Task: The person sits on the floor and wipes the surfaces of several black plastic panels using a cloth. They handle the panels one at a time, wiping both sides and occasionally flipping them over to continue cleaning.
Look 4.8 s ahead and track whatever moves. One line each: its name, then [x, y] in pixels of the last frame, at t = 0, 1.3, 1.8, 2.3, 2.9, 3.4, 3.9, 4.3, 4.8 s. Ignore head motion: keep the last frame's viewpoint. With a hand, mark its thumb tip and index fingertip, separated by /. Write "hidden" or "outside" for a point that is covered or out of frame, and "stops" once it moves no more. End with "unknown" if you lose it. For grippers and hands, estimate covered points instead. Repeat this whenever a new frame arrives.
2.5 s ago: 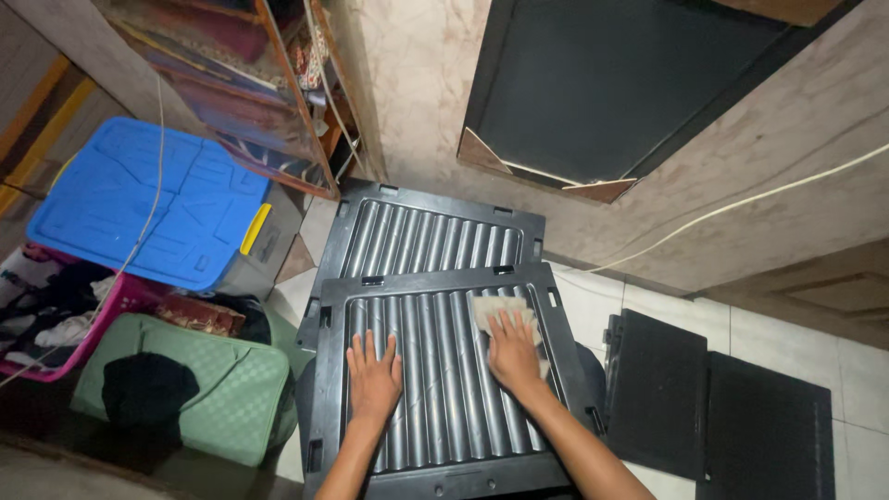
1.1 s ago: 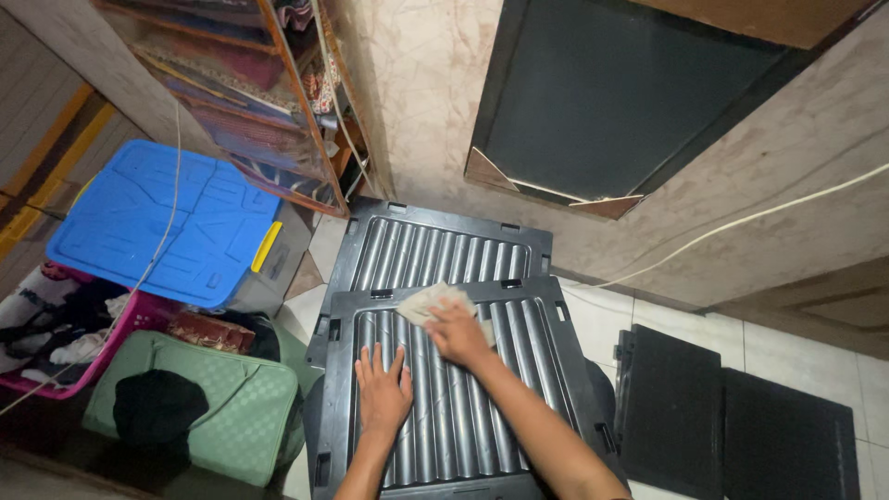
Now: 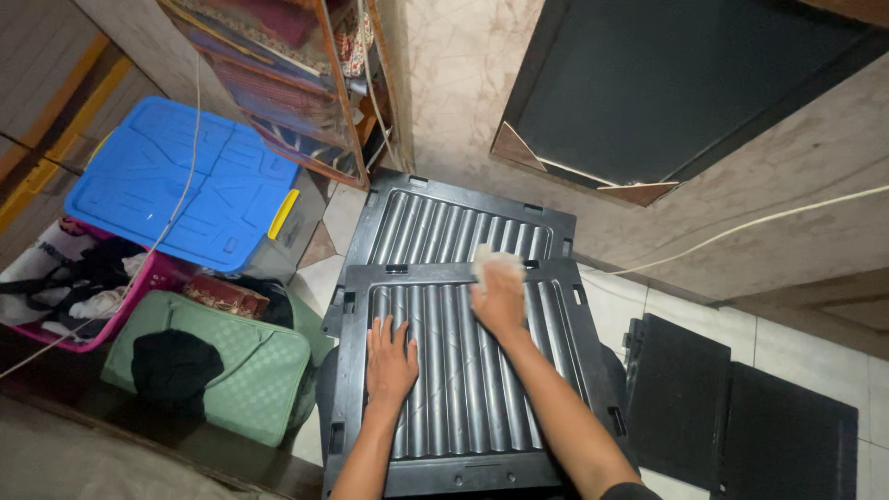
beige wiping cloth: [499, 269] [474, 311] [456, 302] [446, 355] [355, 356] [392, 285] [415, 419] [504, 377] [452, 303]
black ribbed plastic panel: [467, 369] [470, 371] [467, 373] [468, 369] [466, 366] [466, 368] [468, 355] [473, 355] [466, 342]
left hand: [413, 341]/[404, 321] [423, 355]/[408, 325] [419, 354]/[407, 331] [360, 405]/[328, 376] [355, 402]/[328, 379] [348, 386]/[337, 370] [370, 385]/[341, 358] [390, 387]/[382, 364] [408, 366]/[385, 347]
right hand: [469, 289]/[482, 265] [455, 350]/[461, 318] [434, 335]/[443, 305] [428, 387]/[426, 355] [356, 388]/[348, 364] [374, 307]/[373, 282] [432, 458]/[420, 437] [499, 419]/[496, 389] [441, 329]/[436, 306]

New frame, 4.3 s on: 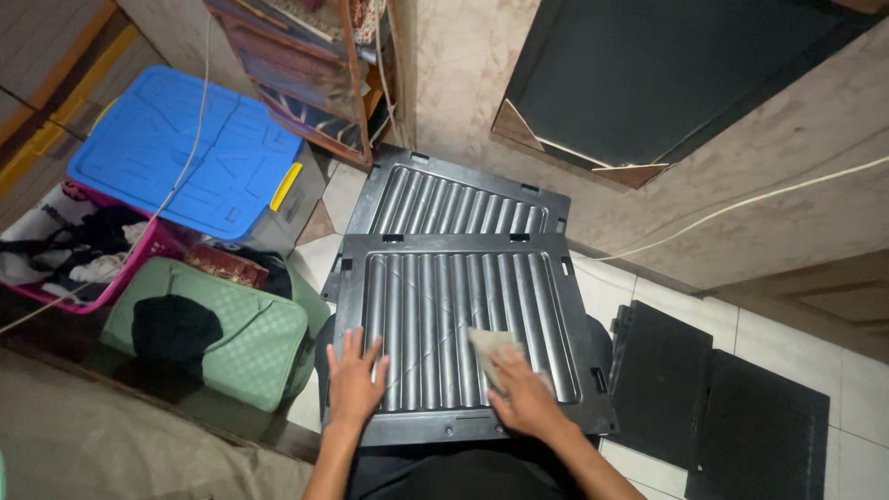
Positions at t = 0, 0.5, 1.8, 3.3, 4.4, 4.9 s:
beige wiping cloth: [496, 353] [446, 279] [529, 356] [488, 284] [429, 352] [413, 262]
black ribbed plastic panel: [465, 331] [459, 318] [429, 304] [446, 306] [440, 314] [437, 312]
left hand: [382, 360]/[375, 338] [400, 340]/[379, 321] [448, 339]/[436, 306] [430, 366]/[421, 336] [384, 343]/[371, 319] [388, 344]/[367, 315]
right hand: [490, 393]/[487, 364] [435, 304]/[430, 282] [517, 382]/[522, 355] [455, 298]/[462, 277] [417, 369]/[407, 355] [391, 278]/[390, 258]

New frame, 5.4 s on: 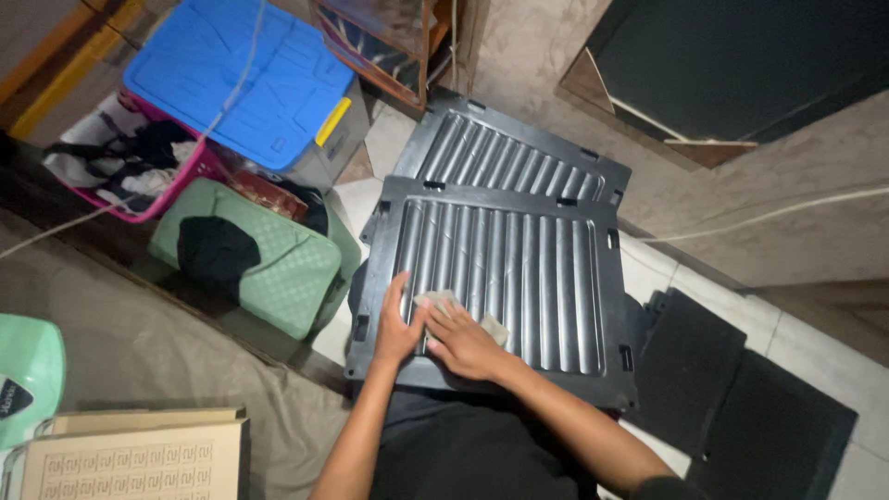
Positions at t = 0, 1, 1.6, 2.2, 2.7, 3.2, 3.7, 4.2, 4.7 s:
beige wiping cloth: [456, 314] [443, 285] [516, 207] [501, 307] [511, 321] [571, 317] [490, 306] [502, 331] [491, 251]
black ribbed plastic panel: [496, 285] [491, 274] [479, 275] [493, 279] [482, 277] [492, 282] [486, 278] stops
left hand: [426, 302]/[405, 273] [421, 296]/[408, 268] [433, 308]/[395, 268] [435, 304]/[424, 280] [441, 316]/[432, 290] [438, 309]/[432, 293] [439, 309]/[436, 294] [447, 329]/[436, 301] [450, 329]/[438, 302]
right hand: [433, 340]/[426, 311] [414, 302]/[410, 274] [482, 206]/[494, 183] [486, 333]/[482, 306] [482, 348]/[482, 318] [545, 340]/[545, 323] [474, 333]/[482, 305] [478, 362]/[499, 326] [465, 267]/[486, 243]

